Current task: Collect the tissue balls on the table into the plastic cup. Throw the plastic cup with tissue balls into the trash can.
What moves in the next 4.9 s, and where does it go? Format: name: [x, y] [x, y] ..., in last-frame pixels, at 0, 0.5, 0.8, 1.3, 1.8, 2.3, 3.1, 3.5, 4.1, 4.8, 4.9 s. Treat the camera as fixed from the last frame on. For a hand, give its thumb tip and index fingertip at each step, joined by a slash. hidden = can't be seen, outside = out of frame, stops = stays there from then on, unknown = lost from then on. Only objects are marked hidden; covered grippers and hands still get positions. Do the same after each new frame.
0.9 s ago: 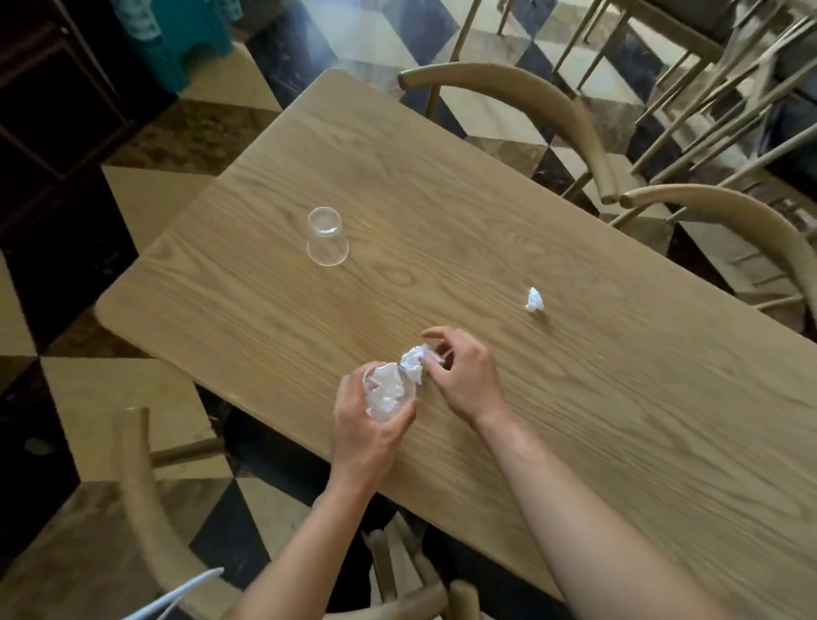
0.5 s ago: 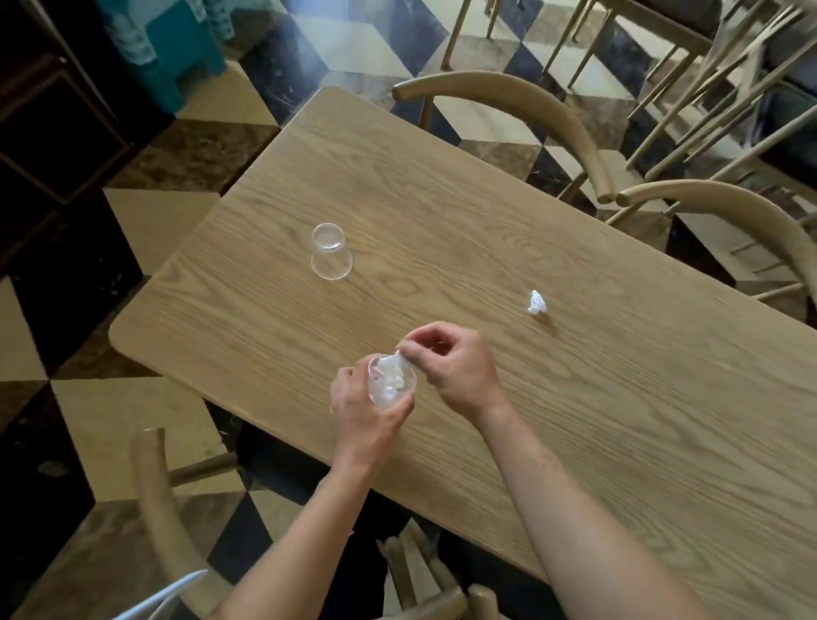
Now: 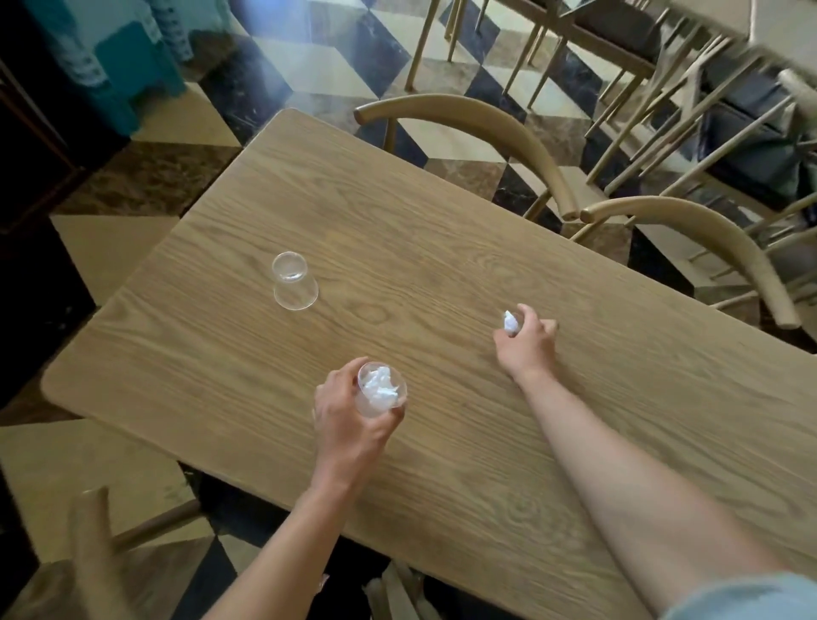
clear plastic cup with tissues: [379, 390] [304, 379] [246, 382] [251, 407] [280, 440] [381, 504] outside outside outside outside outside
empty clear plastic cup: [294, 281] [294, 281] [292, 281] [350, 366] [308, 380] [397, 460] outside outside outside outside outside
small white tissue ball: [511, 322] [280, 382] hidden hidden hidden hidden hidden hidden hidden hidden hidden
left hand: [407, 400]/[369, 361] [340, 387]/[309, 355] [278, 387]/[246, 356] [280, 419]/[245, 385] [317, 446]/[282, 408] [407, 533]/[379, 467] outside outside outside outside outside
right hand: [499, 333]/[510, 317] [293, 377]/[302, 370] [269, 292]/[271, 245] [332, 391]/[346, 320] [265, 436]/[295, 360] [387, 486]/[408, 479] outside outside outside outside outside

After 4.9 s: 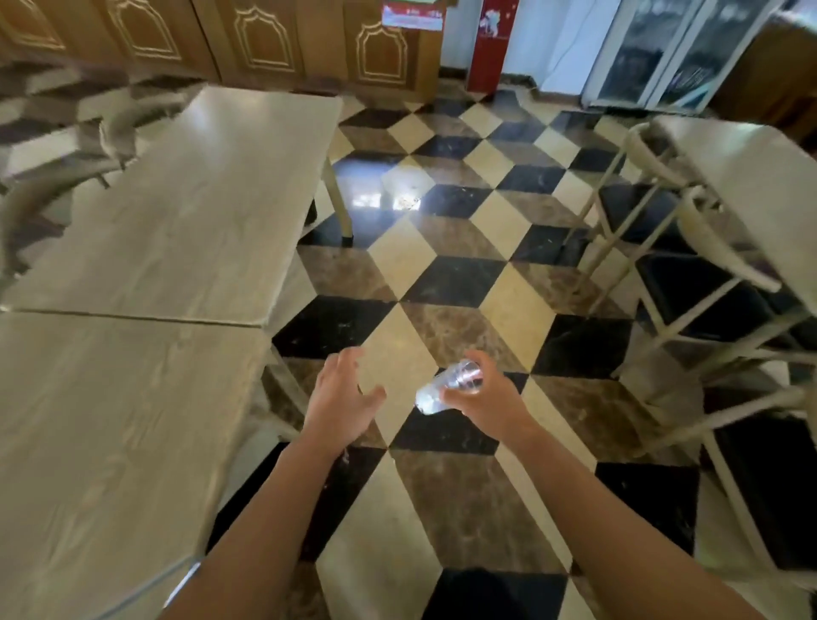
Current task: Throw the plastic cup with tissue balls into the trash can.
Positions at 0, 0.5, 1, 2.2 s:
clear plastic cup with tissues: [435, 395] [426, 183] [394, 97] [294, 79]
empty clear plastic cup: [461, 378] [440, 175] [405, 90] [294, 73]
left hand: [385, 383]/[363, 348] [389, 172]/[381, 164] [358, 84]/[353, 79] [272, 68]/[267, 67]
right hand: [437, 387]/[460, 352] [430, 176]/[439, 166] [397, 92]/[404, 88] [293, 71]/[289, 77]

